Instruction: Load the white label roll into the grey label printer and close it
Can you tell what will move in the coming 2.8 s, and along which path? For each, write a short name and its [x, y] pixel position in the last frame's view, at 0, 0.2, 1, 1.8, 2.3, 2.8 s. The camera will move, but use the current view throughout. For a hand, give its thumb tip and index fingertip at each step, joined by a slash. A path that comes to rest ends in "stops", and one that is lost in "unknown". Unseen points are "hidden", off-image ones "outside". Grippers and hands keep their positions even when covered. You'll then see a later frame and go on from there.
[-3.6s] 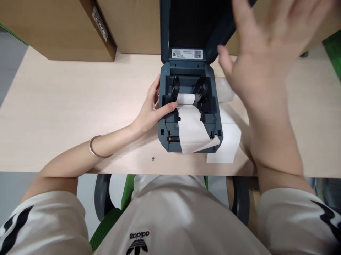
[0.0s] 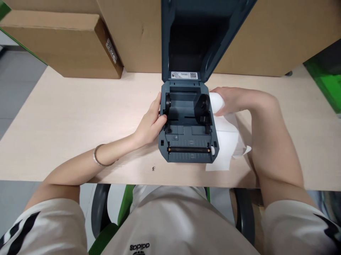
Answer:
large white label roll: hidden [217, 103] [199, 102] [186, 106] stops

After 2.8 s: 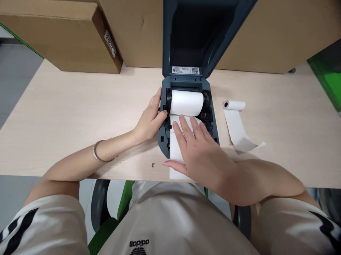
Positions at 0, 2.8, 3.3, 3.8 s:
grey label printer's hinged lid: [198, 35] [196, 109] [196, 109] [220, 82]
left hand: [165, 113]/[163, 86] [155, 95]/[173, 87] [155, 97]/[173, 88] [156, 99]/[173, 88]
right hand: [158, 159]/[171, 122] [204, 119]/[188, 78] [216, 106]/[209, 60] [224, 86]/[223, 48]

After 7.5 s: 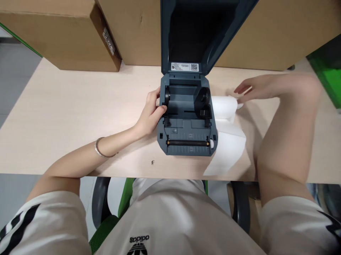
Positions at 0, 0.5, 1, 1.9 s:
small white paper roll: [238, 101] [235, 93] [231, 79] [186, 106]

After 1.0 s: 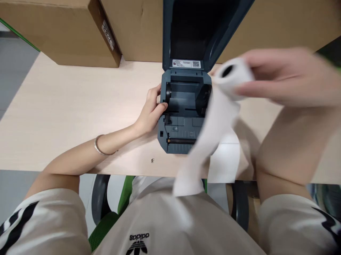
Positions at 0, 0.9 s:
small white paper roll: [233, 76] [187, 104]

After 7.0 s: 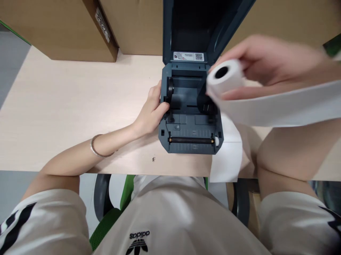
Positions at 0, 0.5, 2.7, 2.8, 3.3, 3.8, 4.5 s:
large white label roll: [235, 101] [235, 101] [254, 73] [215, 81] [190, 93] [190, 92] [187, 94]
small white paper roll: [225, 78] [254, 89] hidden hidden hidden hidden hidden
right hand: [214, 90]/[206, 70] [236, 79]/[244, 88] [221, 98]/[222, 36] [194, 111]/[193, 40] [177, 113]/[172, 57] [176, 109]/[168, 60] [177, 110]/[165, 56]

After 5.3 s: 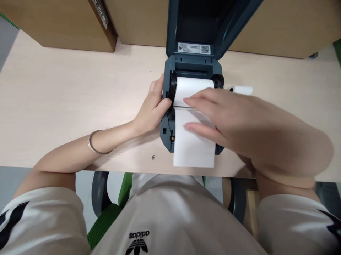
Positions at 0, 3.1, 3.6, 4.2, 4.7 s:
grey label printer's hinged lid: [207, 21] [216, 85] [211, 10] stops
large white label roll: [194, 92] hidden [192, 91] [191, 91] [215, 72]
right hand: [188, 122]/[185, 106] [245, 94]/[234, 19] [234, 33]/[224, 60] [183, 107]/[179, 73] [201, 95]/[198, 51]

